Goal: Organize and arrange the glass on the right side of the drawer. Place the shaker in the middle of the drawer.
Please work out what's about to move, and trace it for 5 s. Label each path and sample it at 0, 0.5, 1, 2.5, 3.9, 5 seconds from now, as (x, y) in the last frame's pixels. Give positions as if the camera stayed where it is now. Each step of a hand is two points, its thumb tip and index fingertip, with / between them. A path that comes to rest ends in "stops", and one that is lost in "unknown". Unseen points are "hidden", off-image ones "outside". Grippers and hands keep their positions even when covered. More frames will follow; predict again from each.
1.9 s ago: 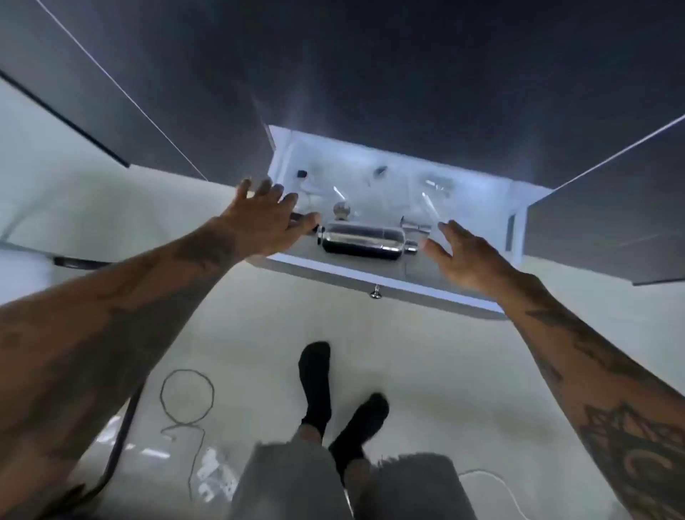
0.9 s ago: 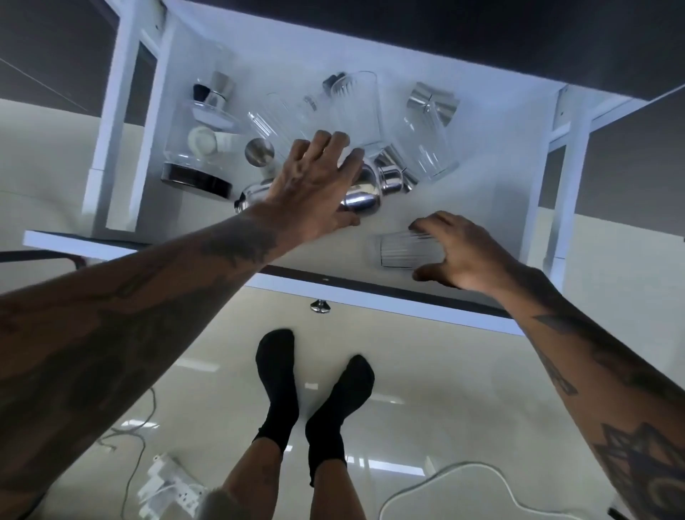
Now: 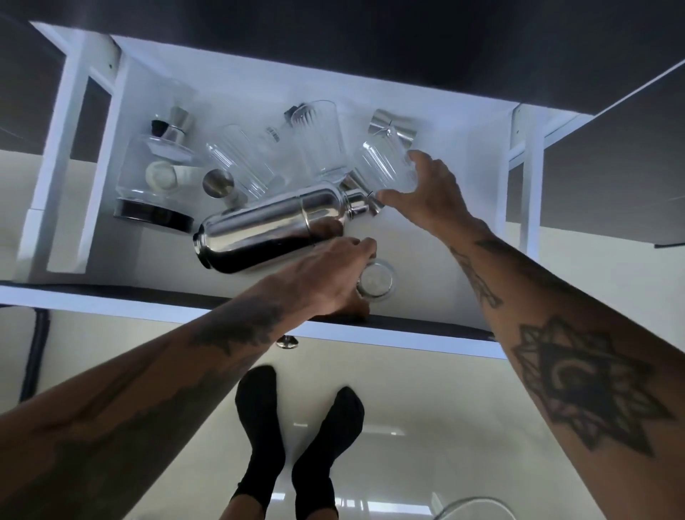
steel cocktail shaker: (280, 226) (280, 226) (280, 226) (280, 226) (265, 260) (284, 274)
ribbed clear glass: (387, 163) (450, 292) (454, 299) stops
ribbed clear glass: (319, 138) (319, 138) (319, 138) (455, 239) (458, 244) (458, 244)
ribbed clear glass: (242, 161) (261, 176) (267, 165) (399, 236) stops
steel jigger: (219, 184) (219, 184) (219, 184) (219, 184) (219, 184) (246, 203)
steel jigger: (366, 191) (366, 191) (366, 191) (366, 191) (366, 191) (448, 155)
left hand: (371, 304)/(371, 257) (245, 149)/(278, 138) (252, 181)/(279, 149) (415, 266)/(393, 208) (235, 274)/(242, 225) (252, 204)/(253, 176)
right hand: (380, 188)/(408, 154) (447, 318)/(453, 276) (390, 188)/(412, 172) (428, 251)/(456, 200) (295, 305)/(306, 246) (446, 171)/(455, 119)

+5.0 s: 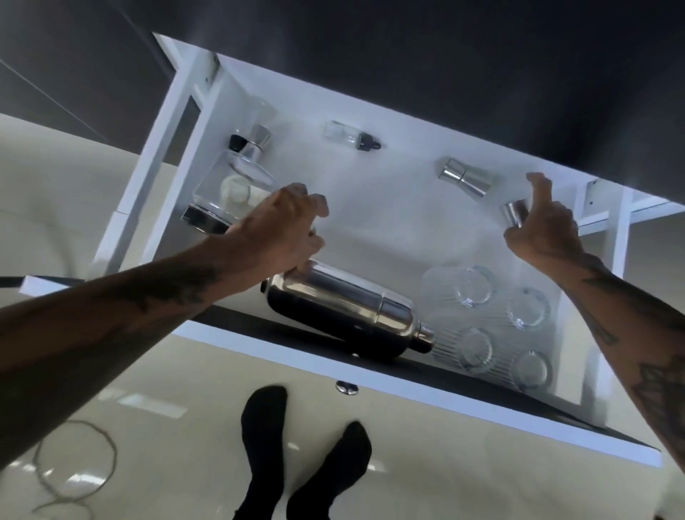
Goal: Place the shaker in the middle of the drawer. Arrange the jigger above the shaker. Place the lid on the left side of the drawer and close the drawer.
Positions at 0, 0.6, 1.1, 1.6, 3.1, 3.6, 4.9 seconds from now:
steel jigger: (310, 231) (333, 264) (297, 253) stops
steel jigger: (517, 214) (399, 269) (401, 280) stops
steel jigger: (464, 178) (464, 178) (466, 177) (418, 205) (363, 266) stops
steel jigger: (256, 143) (256, 143) (297, 160) (339, 178) (329, 259) stops
small dropper bottle with black cap: (352, 137) (352, 137) (352, 137) (352, 137) (376, 179) (385, 244) hidden
small dropper bottle with black cap: (240, 138) (240, 138) (240, 138) (240, 138) hidden (358, 228) hidden
clear jar with black lid: (227, 199) (227, 199) (227, 199) (227, 199) (227, 199) (227, 199) (209, 238)
left hand: (323, 236)/(326, 208) (341, 225)/(354, 210) unknown
right hand: (515, 230)/(531, 182) (383, 278)/(386, 264) (470, 195)/(483, 173) (405, 214)/(418, 189) (397, 183)/(394, 178) (392, 251)/(380, 232) (233, 224)/(248, 231)

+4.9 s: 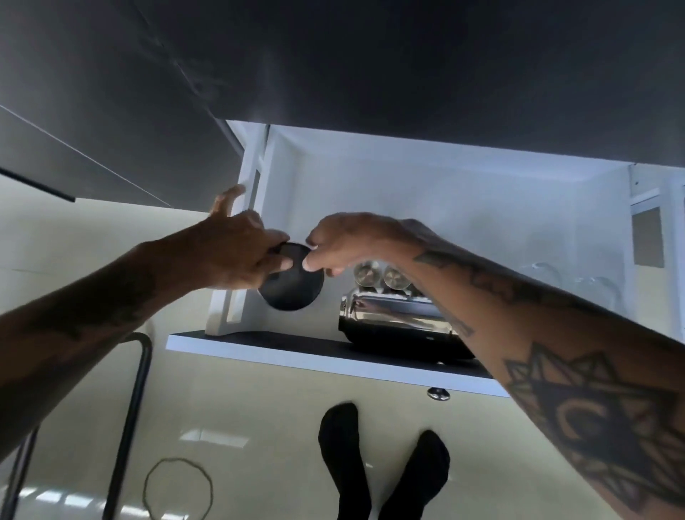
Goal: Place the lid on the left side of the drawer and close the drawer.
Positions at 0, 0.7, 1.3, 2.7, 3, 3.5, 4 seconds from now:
white drawer with dark front: (439, 268) (439, 268) (441, 276) (445, 193) (447, 185) (447, 171) (447, 172)
clear jar with black lid: (291, 277) (288, 297) (288, 297) (288, 297) (288, 297) hidden hidden
left hand: (287, 255)/(281, 253) (354, 348)/(337, 304) (395, 440)/(368, 358) (398, 292)/(387, 216) (399, 244)/(386, 164) (405, 236)/(383, 152) (428, 234)/(387, 145)
right hand: (314, 262)/(325, 266) (398, 305)/(396, 281) (522, 433)/(561, 374) (521, 280)/(568, 224) (511, 242)/(583, 194) (453, 219)/(511, 166) (441, 230)/(494, 164)

